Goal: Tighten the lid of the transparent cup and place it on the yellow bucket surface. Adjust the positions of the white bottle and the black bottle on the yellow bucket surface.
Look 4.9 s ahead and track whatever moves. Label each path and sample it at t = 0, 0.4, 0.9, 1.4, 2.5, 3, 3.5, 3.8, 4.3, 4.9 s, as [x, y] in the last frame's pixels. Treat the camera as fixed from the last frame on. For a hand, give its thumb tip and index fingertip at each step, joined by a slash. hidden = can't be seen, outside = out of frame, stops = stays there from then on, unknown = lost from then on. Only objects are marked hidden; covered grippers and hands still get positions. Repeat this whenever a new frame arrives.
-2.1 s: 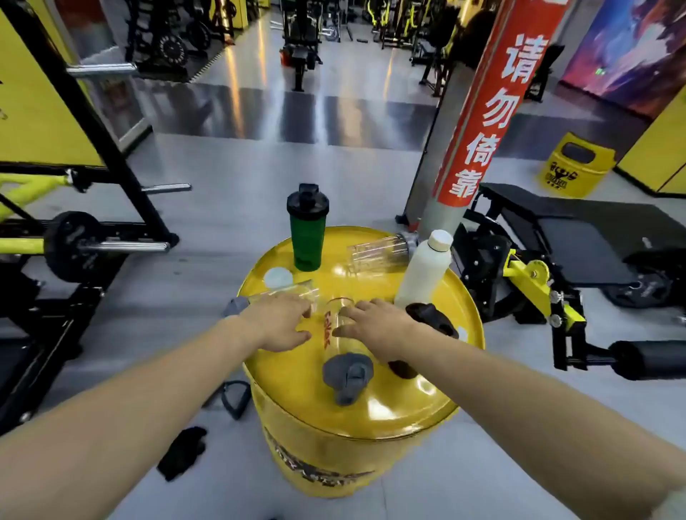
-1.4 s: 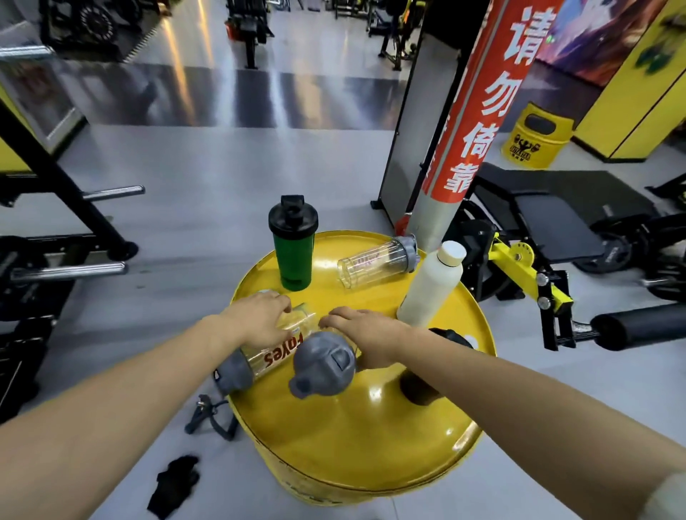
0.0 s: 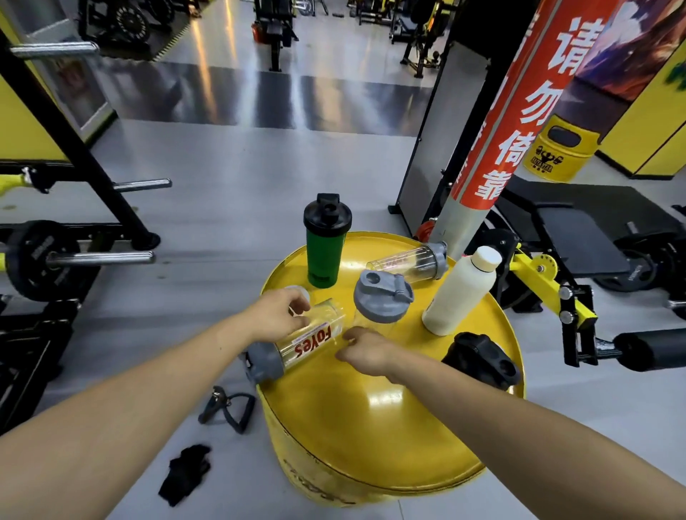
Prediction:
clear shaker cup with grey lid and red logo: [297, 343] [288, 336] [270, 325] [299, 310] [322, 295] stops
white bottle: [461, 292] [461, 292] [461, 292] [461, 292] [461, 292] [461, 292] [464, 292] [461, 274] [455, 246] [456, 243]
black shaker bottle: [476, 367] [476, 367] [476, 367] [476, 367] [476, 367] [463, 373] [473, 344] [464, 328] [442, 303] [452, 308]
left hand: [310, 323]/[307, 310] [266, 311]/[260, 324] [238, 273]/[250, 303] [276, 271]/[285, 290] [409, 266]/[407, 258] [455, 299]/[449, 278] [502, 291]/[492, 247] [494, 268]/[485, 237] [479, 245]/[474, 208] [439, 220]/[421, 206]
right hand: [340, 351]/[344, 335] [316, 346]/[300, 312] [285, 343]/[284, 294] [285, 338]/[314, 302] [418, 314]/[421, 308] [477, 396]/[459, 330] [492, 359]/[489, 304] [485, 340]/[483, 288] [456, 300]/[469, 268] [458, 264]/[459, 249]

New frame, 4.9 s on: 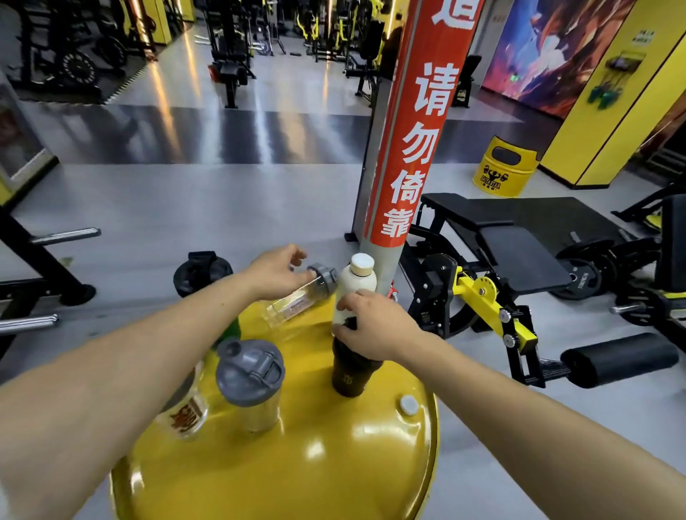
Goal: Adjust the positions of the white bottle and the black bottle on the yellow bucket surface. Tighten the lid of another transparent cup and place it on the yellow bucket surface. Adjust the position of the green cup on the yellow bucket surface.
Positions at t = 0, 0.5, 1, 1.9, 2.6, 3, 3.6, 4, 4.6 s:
clear shaker cup with grey lid and red logo: [300, 298] [283, 305] [303, 304] [281, 287] [287, 300] [282, 299] [273, 296] stops
left hand: [316, 272]/[304, 256] [261, 251]/[268, 274] [284, 268]/[281, 288] [270, 258]/[274, 249] [276, 259]/[279, 272] [268, 261]/[274, 272] [255, 247]/[263, 263] [212, 233]/[215, 248] [240, 306]/[242, 341]
right hand: [330, 323]/[339, 303] [302, 303]/[296, 310] [300, 293]/[301, 300] [255, 285]/[308, 267] [264, 291]/[303, 275] [289, 293]/[299, 270] [284, 285]/[297, 261] [267, 257]/[260, 240] [226, 412]/[270, 360]

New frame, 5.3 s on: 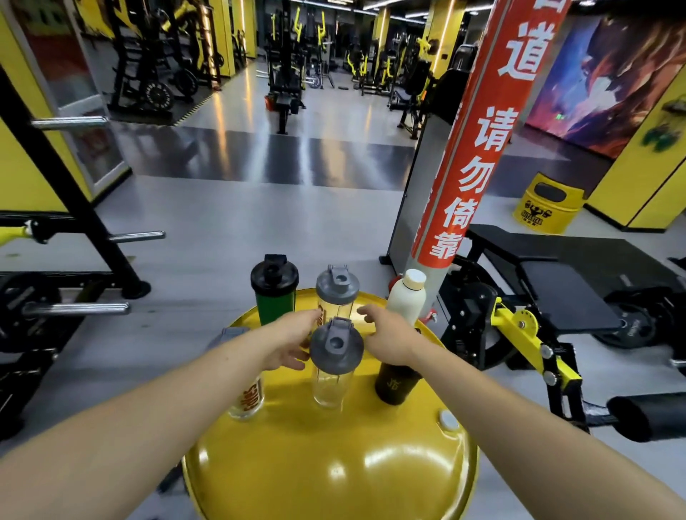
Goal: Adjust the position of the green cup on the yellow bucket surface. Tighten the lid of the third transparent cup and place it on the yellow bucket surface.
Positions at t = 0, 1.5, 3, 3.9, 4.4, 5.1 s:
clear shaker cup with grey lid and red logo: [242, 384] [242, 384] [266, 362] [269, 362] [270, 369] [270, 369]
left hand: [321, 310]/[313, 328] [270, 285]/[266, 307] [240, 304]/[246, 327] [241, 301]/[249, 326] [270, 273]/[278, 282] [317, 255]/[315, 275]
right hand: [369, 340]/[358, 307] [337, 319]/[322, 300] [290, 340]/[279, 334] [293, 345]/[285, 350] [330, 300]/[317, 290] [360, 277]/[352, 285]

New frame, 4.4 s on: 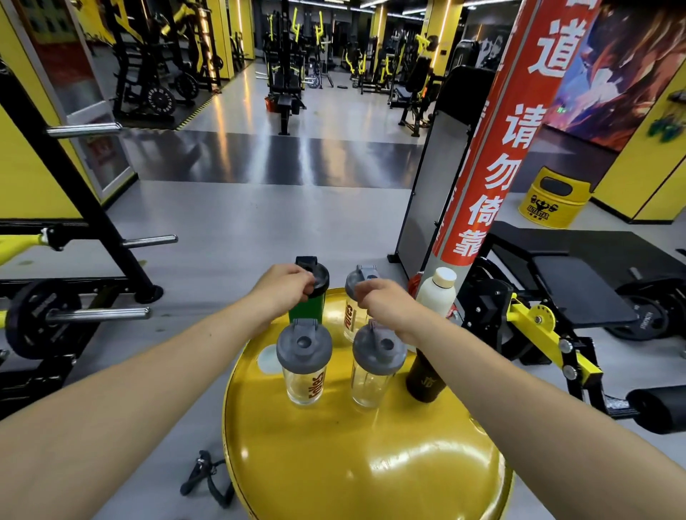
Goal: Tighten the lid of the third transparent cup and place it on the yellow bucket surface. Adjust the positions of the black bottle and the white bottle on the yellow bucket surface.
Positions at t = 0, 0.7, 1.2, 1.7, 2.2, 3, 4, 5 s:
clear shaker cup with grey lid: [374, 367] [374, 367] [374, 367] [374, 367] [374, 367] [372, 359] [386, 349] [386, 349]
black shaker bottle: [428, 372] [428, 372] [428, 372] [428, 372] [428, 372] [428, 372] [428, 372] [438, 361]
left hand: [309, 275]/[316, 284] [348, 255]/[344, 276] [345, 255]/[340, 277] [348, 258]/[342, 277] [355, 262]/[346, 286] [362, 290]/[359, 329] [397, 283]/[396, 293] [428, 307]/[430, 333]
right hand: [370, 300]/[353, 291] [391, 277]/[382, 284] [385, 280]/[374, 286] [388, 290]/[375, 292] [398, 285]/[390, 296] [399, 320]/[392, 328] [419, 303]/[413, 307] [467, 334]/[459, 348]

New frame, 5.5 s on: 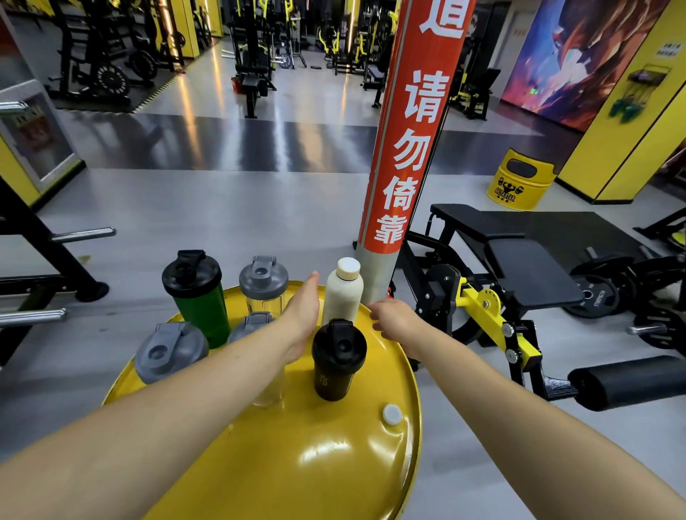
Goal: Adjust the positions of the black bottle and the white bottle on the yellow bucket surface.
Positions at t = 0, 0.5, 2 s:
white bottle: [342, 297] [340, 292] [334, 283]
left hand: [316, 274]/[311, 290] [325, 242]/[327, 273] [328, 292]/[321, 304]
right hand: [371, 311]/[372, 321] [358, 293]/[356, 276] [365, 328]/[360, 331]

